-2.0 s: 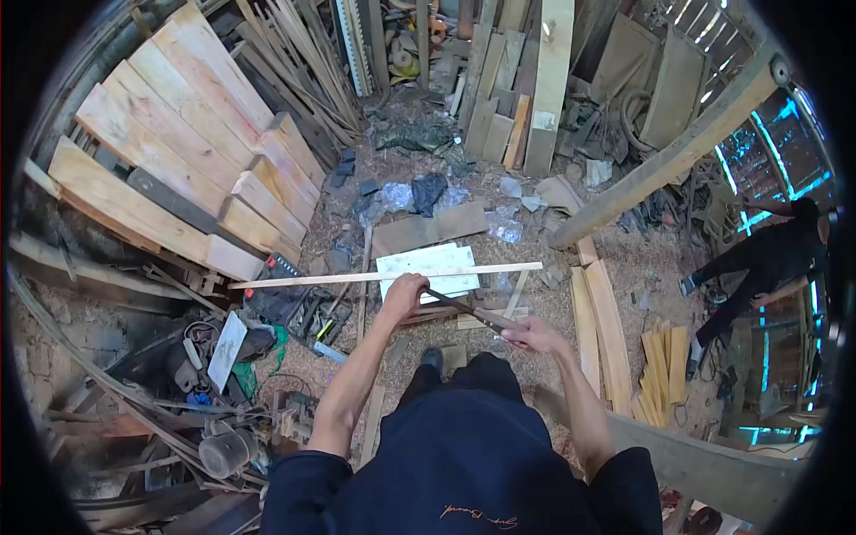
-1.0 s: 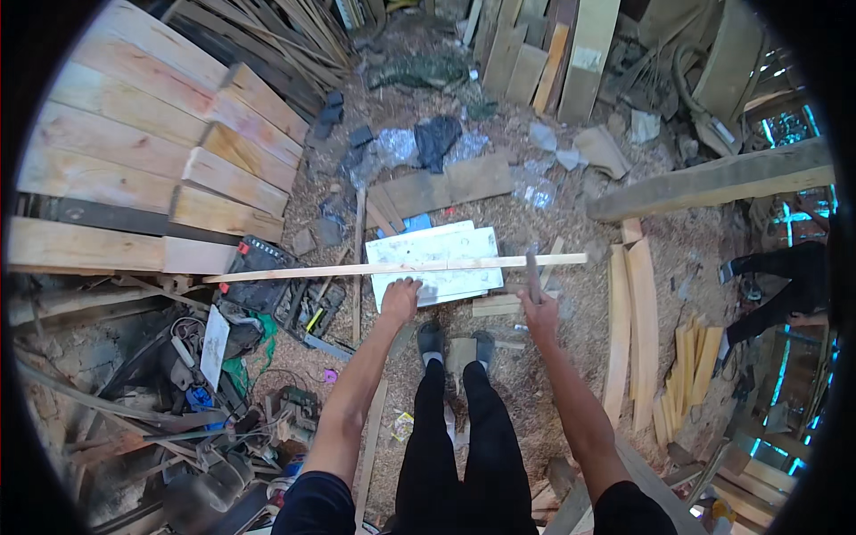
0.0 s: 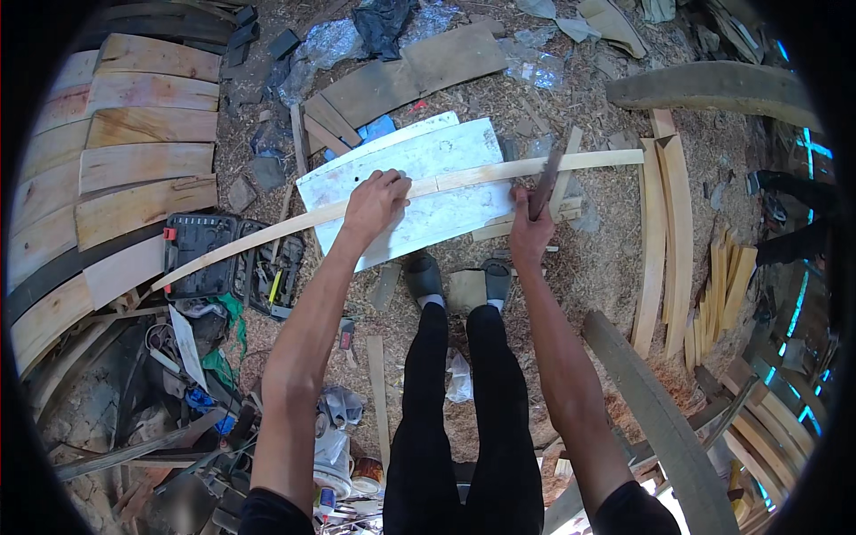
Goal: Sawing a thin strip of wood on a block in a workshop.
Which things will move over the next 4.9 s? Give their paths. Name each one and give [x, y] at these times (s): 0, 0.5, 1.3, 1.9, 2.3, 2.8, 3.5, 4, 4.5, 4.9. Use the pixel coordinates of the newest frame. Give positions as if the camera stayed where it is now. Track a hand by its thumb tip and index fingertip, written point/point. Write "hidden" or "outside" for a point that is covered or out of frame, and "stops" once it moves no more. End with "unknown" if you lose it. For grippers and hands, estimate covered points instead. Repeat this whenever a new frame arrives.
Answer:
long thin pale wood strip: [397, 191] [461, 182] [472, 164] [480, 155] stops
wooden-handled hand saw: [548, 177] [550, 187] [546, 189] [539, 183] [541, 172] [516, 163] [518, 164] [520, 172] [524, 186] [511, 155]
left hand: [404, 202]/[404, 189] [481, 190]/[483, 177] [480, 169]/[474, 152] [498, 160]/[484, 142] [503, 143]/[489, 141] [498, 151]/[488, 142] stops
right hand: [520, 192]/[522, 195] [549, 233]/[553, 250] [562, 232]/[555, 252] [556, 234]/[553, 262] [567, 229]/[563, 258] [538, 214]/[540, 233] [539, 218]/[540, 239] [541, 227]/[543, 248] [547, 246]/[546, 260] [534, 207]/[533, 225]

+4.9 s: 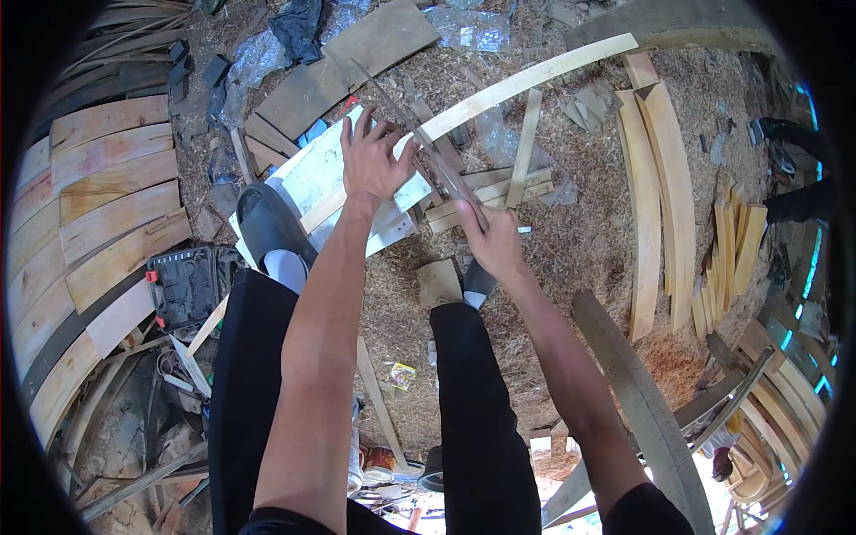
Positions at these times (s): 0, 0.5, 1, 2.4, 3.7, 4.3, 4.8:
long thin pale wood strip: [391, 155] [392, 155] [392, 154] [392, 156] [392, 153] [398, 173] [396, 176]
wooden-handled hand saw: [424, 147] [424, 143] [442, 167] [434, 156] [438, 133] [497, 151] [459, 192]
left hand: [412, 144]/[402, 133] [420, 139]/[405, 132] [419, 140]/[405, 132] [417, 142]/[405, 134] [414, 136]/[407, 133] [441, 162]/[424, 150] [388, 129]/[351, 120]
right hand: [458, 205]/[466, 223] [459, 200]/[470, 221] [474, 232]/[481, 247] [464, 213]/[473, 229] [479, 189]/[485, 216] [513, 236]/[519, 238] [487, 273]/[495, 284]

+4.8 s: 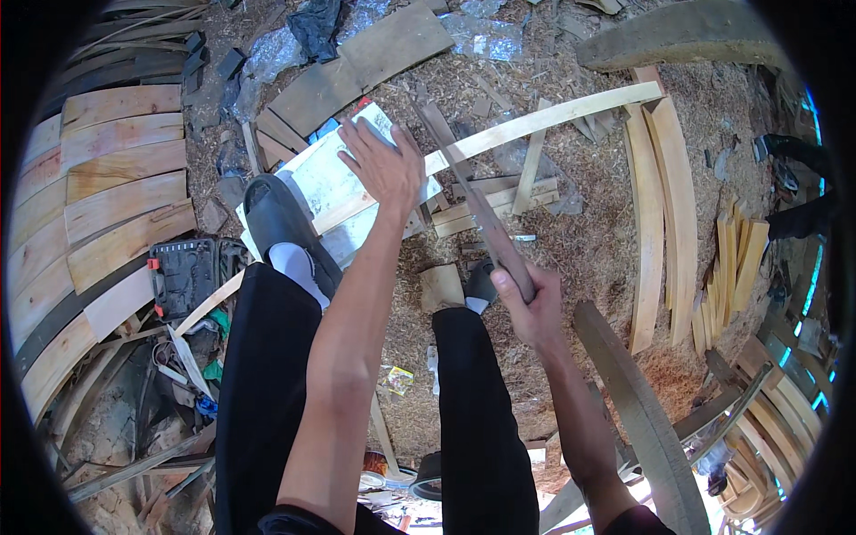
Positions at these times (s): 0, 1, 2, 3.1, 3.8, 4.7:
wooden-handled hand saw: [468, 191] [454, 189] [449, 185] [464, 212] [469, 222] [445, 182]
right hand: [493, 272]/[500, 284] [468, 266]/[472, 272] [465, 260]/[472, 265] [485, 298]/[492, 305] [492, 311]/[501, 320] [464, 264]/[474, 273]

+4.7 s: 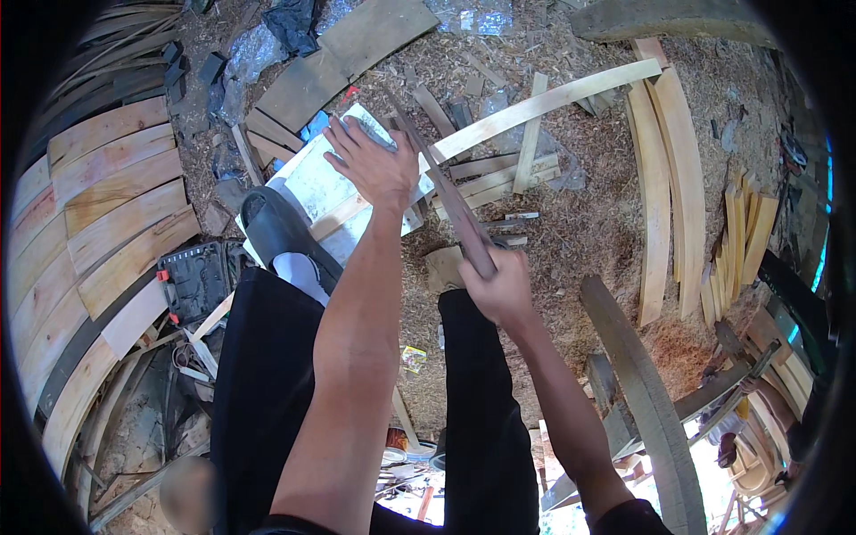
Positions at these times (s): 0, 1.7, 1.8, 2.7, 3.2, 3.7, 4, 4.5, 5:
wooden-handled hand saw: [437, 178] [418, 139] [424, 148] [448, 204] [419, 135] [465, 221] [416, 127] [463, 217] [442, 188]
right hand: [462, 261]/[472, 268] [437, 208]/[451, 215] [441, 219]/[455, 226] [474, 285]/[482, 291] [437, 200]/[451, 207] [486, 307]/[494, 308] [430, 187]/[445, 194] [482, 296]/[495, 308] [463, 270]/[474, 272]

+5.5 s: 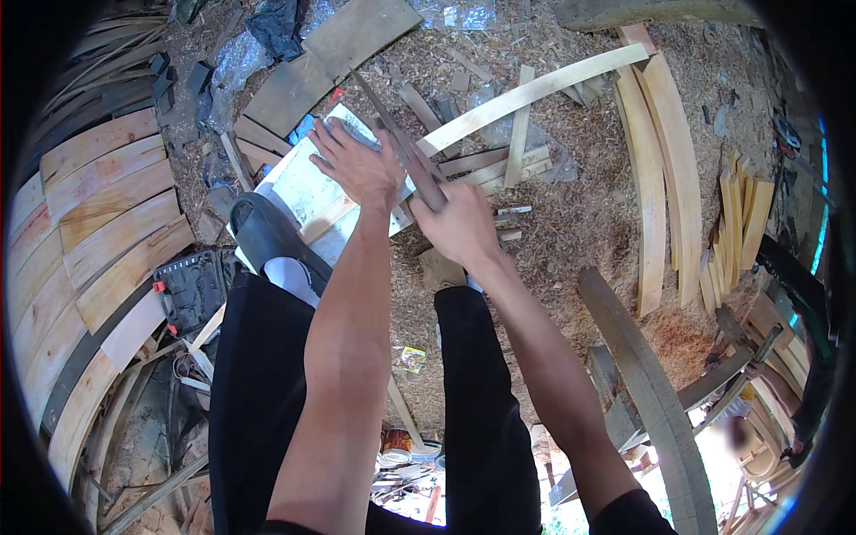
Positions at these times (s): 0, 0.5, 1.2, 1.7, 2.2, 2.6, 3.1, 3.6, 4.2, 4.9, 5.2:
wooden-handled hand saw: [399, 138] [460, 237] [430, 203] [408, 150] [461, 239] [393, 130] [459, 231] [409, 157] [436, 209] [463, 231] [403, 152]
right hand: [418, 206]/[434, 214] [487, 334]/[498, 337] [457, 290]/[468, 292] [432, 232]/[448, 239] [491, 338]/[500, 336] [408, 192]/[426, 195] [489, 324]/[497, 326] [431, 229]/[444, 235] [461, 287]/[472, 286] [492, 326]/[499, 328] [417, 212]/[434, 212]

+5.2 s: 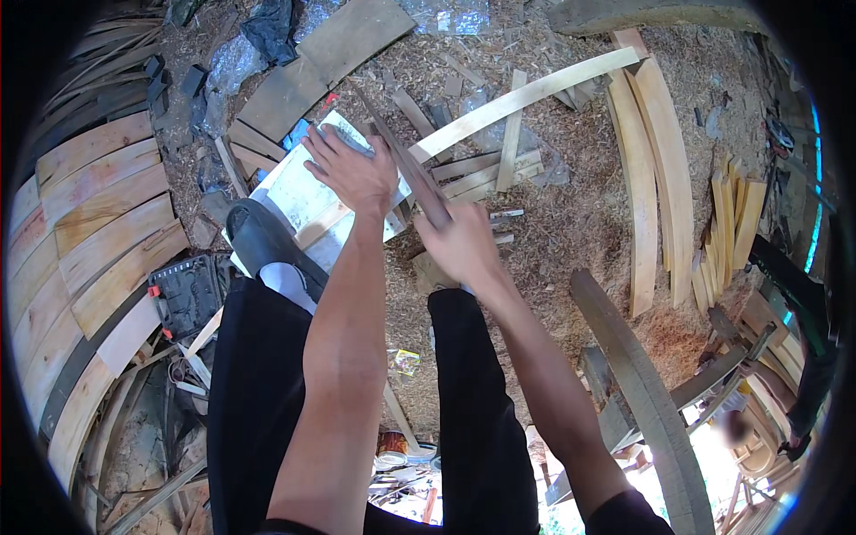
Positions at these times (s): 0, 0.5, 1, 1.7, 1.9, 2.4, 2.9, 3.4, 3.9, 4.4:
wooden-handled hand saw: [401, 155] [415, 179] [403, 163] [457, 247] [456, 239] [395, 144] [454, 242] [388, 136] [451, 238] [382, 134]
right hand: [414, 215]/[431, 215] [433, 254]/[447, 263] [424, 230]/[437, 231] [485, 345]/[497, 348] [479, 331]/[491, 333] [412, 207]/[431, 216] [482, 333]/[490, 335] [402, 193]/[420, 199] [480, 331]/[486, 330] [391, 189]/[411, 198]

